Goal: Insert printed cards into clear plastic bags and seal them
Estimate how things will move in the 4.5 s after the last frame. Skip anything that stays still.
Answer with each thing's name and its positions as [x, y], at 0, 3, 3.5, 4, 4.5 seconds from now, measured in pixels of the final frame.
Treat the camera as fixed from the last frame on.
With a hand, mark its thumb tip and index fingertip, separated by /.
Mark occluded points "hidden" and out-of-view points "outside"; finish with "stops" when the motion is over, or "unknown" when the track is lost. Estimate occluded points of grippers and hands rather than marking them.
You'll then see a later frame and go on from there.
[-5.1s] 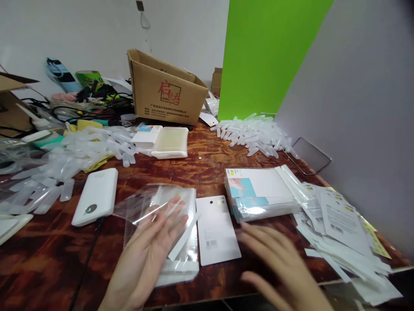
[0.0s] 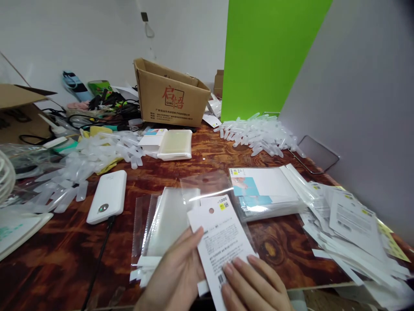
white printed card: [223, 244] [324, 215] [324, 215] hidden hidden
clear plastic bag: [210, 216] [324, 217] [324, 217] hidden hidden
white printed card: hidden hidden [203, 244] [272, 233] [339, 222]
clear plastic bag: hidden [161, 209] [199, 232] [268, 228] [340, 225]
left hand: [204, 224]/[214, 208] [156, 210]/[177, 193] [199, 234]/[222, 221] [192, 237]/[201, 227] [160, 226]/[150, 229]

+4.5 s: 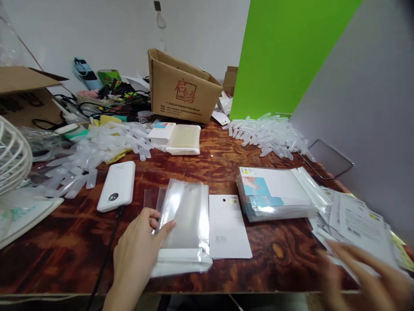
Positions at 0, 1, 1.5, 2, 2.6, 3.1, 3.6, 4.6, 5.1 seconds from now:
white printed card: [229, 226] [229, 227] [224, 259] [214, 255] [223, 240] [290, 232] [353, 224] stops
clear plastic bag: [184, 223] [162, 209] [170, 212] [182, 206] [219, 231] [287, 229] [353, 227] stops
clear plastic bag: hidden hidden hidden hidden [177, 227] [177, 227] [183, 224] [184, 201] [189, 192]
left hand: [168, 219]/[158, 221] [150, 206]/[159, 199] [170, 207]/[178, 194] [167, 200]/[188, 185] [213, 239]/[231, 222] [217, 260]/[223, 243] [170, 221]/[161, 222] [171, 193]/[175, 184] [178, 186]/[193, 174]
right hand: [291, 251]/[291, 237] [256, 256]/[242, 243] [252, 296]/[239, 287] [237, 290]/[225, 287] [234, 299]/[221, 268] unknown

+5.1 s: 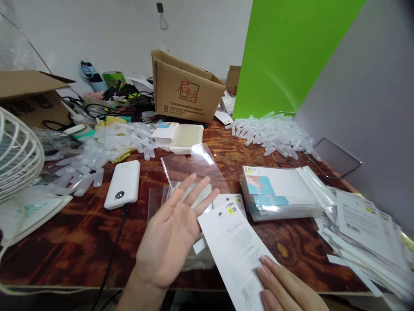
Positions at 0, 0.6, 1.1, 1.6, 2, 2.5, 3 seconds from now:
white printed card: hidden [232, 229] [278, 225] [359, 225] stops
clear plastic bag: [194, 190] [226, 216] [276, 226] [359, 227] stops
white printed card: [226, 200] [226, 200] [226, 200] [226, 200] [232, 224] [212, 264] [225, 248]
clear plastic bag: hidden [186, 221] [186, 221] [186, 221] [173, 209] [164, 205] [204, 204]
left hand: [183, 185]/[196, 173] [214, 217]/[221, 202] [222, 237]/[231, 224] [174, 214]/[158, 206] [166, 214]/[163, 220] [152, 205]/[163, 190] [188, 212]/[206, 196]

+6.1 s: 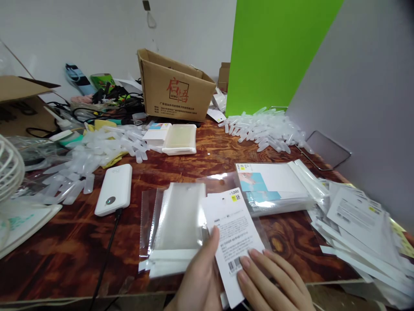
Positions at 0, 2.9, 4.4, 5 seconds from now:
white printed card: [234, 242] [376, 221] hidden hidden
clear plastic bag: [228, 225] [376, 224] hidden hidden
white printed card: hidden [230, 251] [349, 209] [349, 209]
clear plastic bag: hidden [213, 216] [349, 211] [349, 211]
clear plastic bag: hidden [180, 210] [183, 221] [178, 221]
left hand: [221, 223]/[240, 215] [193, 213]/[209, 200] [167, 219]/[156, 220] [155, 221]/[159, 224]

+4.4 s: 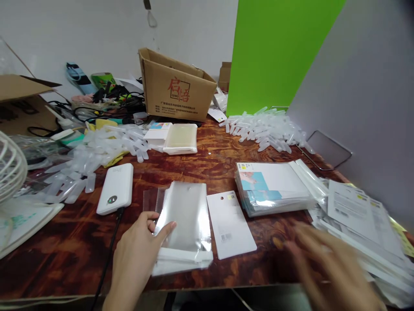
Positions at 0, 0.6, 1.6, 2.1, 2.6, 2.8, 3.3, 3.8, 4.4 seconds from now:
white printed card: [231, 225] [229, 222] [241, 244] [213, 253] [227, 231] [243, 224] [269, 230] [350, 211] [350, 211]
clear plastic bag: [184, 220] [179, 221] [169, 220] [183, 213] [219, 218] [240, 224] [266, 234] [350, 214] [350, 214]
white printed card: hidden hidden [227, 223] [227, 223] [227, 223] [227, 223] [227, 223] [227, 223] [239, 249]
clear plastic bag: hidden hidden hidden hidden [183, 220] [183, 220] [183, 220] [180, 221] [173, 214]
left hand: [168, 219]/[157, 219] [157, 221]/[160, 224] [143, 219]/[137, 227] [174, 208]/[187, 193] [210, 233]/[223, 221] [219, 242]/[228, 224] [245, 253]/[261, 242] [159, 214]/[146, 215] [154, 211]/[146, 214]
right hand: [290, 245]/[294, 227] [255, 260]/[235, 241] [261, 279]/[247, 268] [229, 292]/[220, 285] [241, 282]/[226, 249] [243, 260]/[239, 242] [270, 274]/[270, 248] unknown

